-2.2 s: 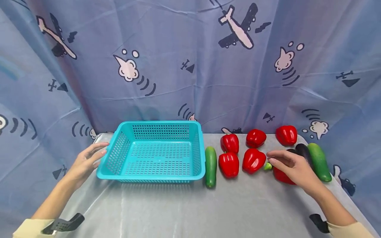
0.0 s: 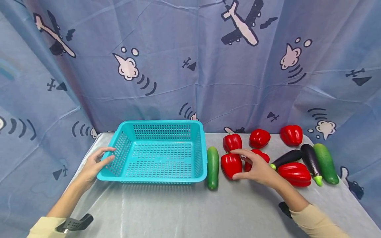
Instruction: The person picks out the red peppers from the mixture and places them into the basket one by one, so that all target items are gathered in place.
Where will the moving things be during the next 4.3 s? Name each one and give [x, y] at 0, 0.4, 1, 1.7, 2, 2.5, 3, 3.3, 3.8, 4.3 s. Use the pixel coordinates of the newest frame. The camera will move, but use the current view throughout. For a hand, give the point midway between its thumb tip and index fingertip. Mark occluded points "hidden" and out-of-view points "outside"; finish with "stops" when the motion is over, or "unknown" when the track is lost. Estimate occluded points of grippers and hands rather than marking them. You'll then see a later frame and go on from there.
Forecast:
red bell pepper: [232, 166] [232, 166] [230, 166] [230, 166] [230, 166] [239, 156] [229, 148] [206, 137] [169, 131] [149, 128]
right hand: [238, 164] [235, 162] [233, 162] [233, 162] [233, 163] [244, 151] [235, 142] [210, 134] [172, 129] [155, 125]

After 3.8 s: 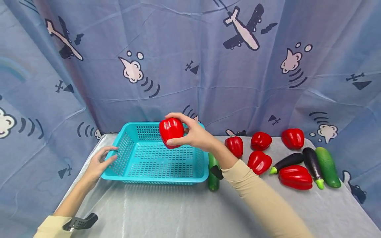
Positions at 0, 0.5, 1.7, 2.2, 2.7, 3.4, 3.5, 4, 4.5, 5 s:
red bell pepper: [171, 132] [152, 129] [144, 147] [143, 149] [143, 148] [138, 147] [139, 147] [136, 151] stops
right hand: [174, 130] [158, 126] [148, 142] [150, 145] [150, 144] [146, 143] [146, 144] [145, 145] [148, 141] [171, 110]

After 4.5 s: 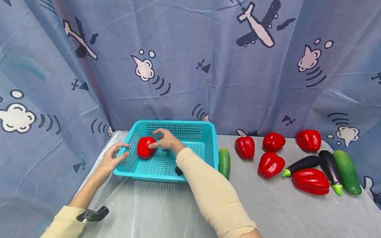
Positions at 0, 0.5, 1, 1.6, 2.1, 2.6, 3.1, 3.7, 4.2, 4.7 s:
red bell pepper: [271, 165] [271, 165] [271, 165] [271, 165] [271, 165] [271, 165] [273, 165] [272, 165] [273, 162] [271, 149]
right hand: [158, 139] [182, 109] [233, 121] [287, 151] [285, 160] [281, 160] [277, 161] [278, 162] [279, 157] [280, 146]

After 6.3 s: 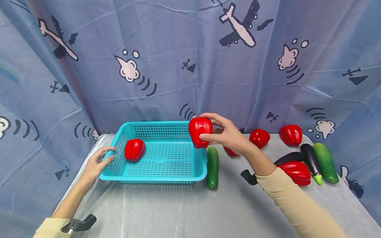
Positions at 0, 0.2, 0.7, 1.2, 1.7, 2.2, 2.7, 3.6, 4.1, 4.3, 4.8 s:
red bell pepper: [201, 132] [189, 129] [166, 126] [153, 125] [150, 136] [153, 142] [153, 145] stops
right hand: [208, 127] [196, 124] [172, 122] [162, 120] [159, 130] [161, 137] [161, 140] [160, 143] [162, 142] [164, 137] [181, 120]

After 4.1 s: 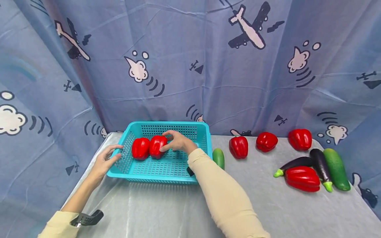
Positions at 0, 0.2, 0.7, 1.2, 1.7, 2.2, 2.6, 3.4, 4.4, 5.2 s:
red bell pepper: [239, 147] [239, 147] [239, 147] [239, 147] [239, 147] [239, 147] [239, 147] [239, 147] [241, 146] [239, 138]
right hand: [168, 142] [170, 137] [188, 121] [230, 124] [269, 139] [263, 145] [254, 143] [250, 141] [248, 141] [246, 133]

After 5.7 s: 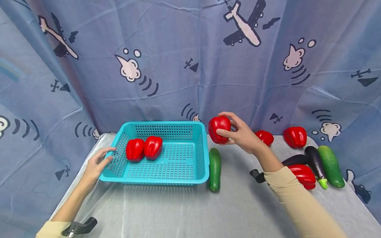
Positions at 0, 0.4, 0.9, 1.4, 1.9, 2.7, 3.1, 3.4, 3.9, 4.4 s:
red bell pepper: [220, 130] [206, 122] [181, 119] [165, 124] [164, 131] [167, 137] [167, 138] [169, 136] [172, 142] [172, 147]
right hand: [224, 125] [210, 119] [187, 118] [171, 120] [169, 126] [171, 132] [172, 131] [174, 129] [177, 134] [176, 140]

